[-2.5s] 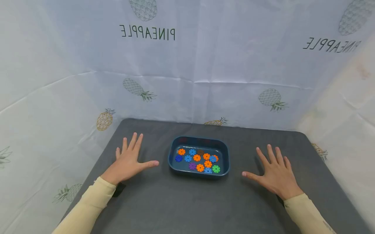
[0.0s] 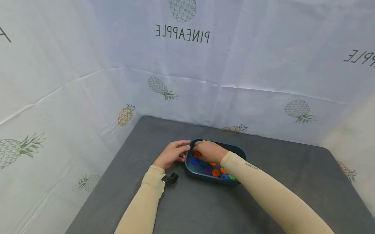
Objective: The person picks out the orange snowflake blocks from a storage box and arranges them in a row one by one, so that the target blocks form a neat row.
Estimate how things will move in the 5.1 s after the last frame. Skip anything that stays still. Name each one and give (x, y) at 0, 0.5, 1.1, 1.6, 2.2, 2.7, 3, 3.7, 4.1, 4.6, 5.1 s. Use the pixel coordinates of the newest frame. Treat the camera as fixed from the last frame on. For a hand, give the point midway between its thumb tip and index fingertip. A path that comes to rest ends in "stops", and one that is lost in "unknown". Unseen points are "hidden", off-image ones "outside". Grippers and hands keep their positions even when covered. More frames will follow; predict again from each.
orange snowflake block: (197, 155) (197, 154) (197, 154) (200, 154) (223, 150) (246, 156) (252, 161) (253, 165) (252, 166) stops
right hand: (194, 158) (194, 158) (194, 158) (198, 159) (221, 153) (245, 157) (251, 163) (252, 166) (251, 167) (251, 167) (245, 159)

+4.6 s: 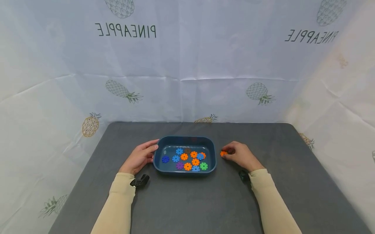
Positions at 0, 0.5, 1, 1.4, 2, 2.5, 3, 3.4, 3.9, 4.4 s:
orange snowflake block: (188, 166) (188, 166) (188, 166) (188, 166) (185, 167) (185, 166) (185, 165) (181, 156) (185, 149) (207, 142)
right hand: (223, 154) (215, 148) (190, 151) (184, 168) (183, 170) (185, 170) (185, 169) (182, 159) (183, 153) (205, 145)

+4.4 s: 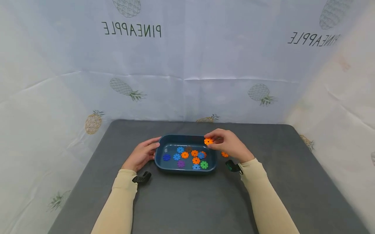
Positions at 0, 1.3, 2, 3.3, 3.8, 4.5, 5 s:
orange snowflake block: (209, 141) (232, 153) stops
right hand: (207, 144) (230, 155) (226, 146) (196, 157) stops

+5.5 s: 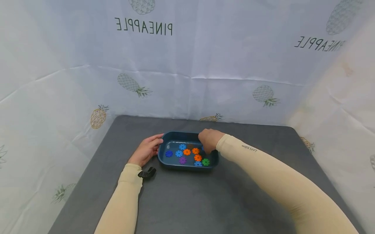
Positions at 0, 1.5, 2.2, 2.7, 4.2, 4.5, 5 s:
orange snowflake block: hidden (227, 139) (244, 151) stops
right hand: (206, 152) (226, 141) (242, 152) (241, 153) (195, 150) stops

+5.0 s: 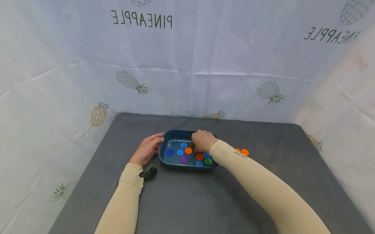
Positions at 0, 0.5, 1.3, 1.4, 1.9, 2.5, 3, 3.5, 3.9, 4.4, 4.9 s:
orange snowflake block: hidden hidden hidden hidden (196, 141) (222, 136) (246, 145) (254, 150) (254, 152) stops
right hand: (195, 151) (194, 151) (192, 153) (193, 152) (195, 144) (221, 139) (245, 147) (253, 151) (253, 153) (252, 153) (245, 144)

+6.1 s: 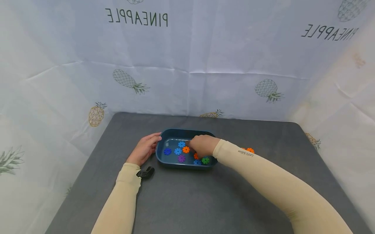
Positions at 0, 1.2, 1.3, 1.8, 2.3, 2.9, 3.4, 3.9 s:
orange snowflake block: (197, 156) (196, 156) (195, 155) (193, 149) (195, 143) (214, 140) (247, 145) (258, 150)
right hand: (193, 156) (194, 156) (193, 156) (193, 152) (193, 147) (212, 143) (247, 146) (257, 151)

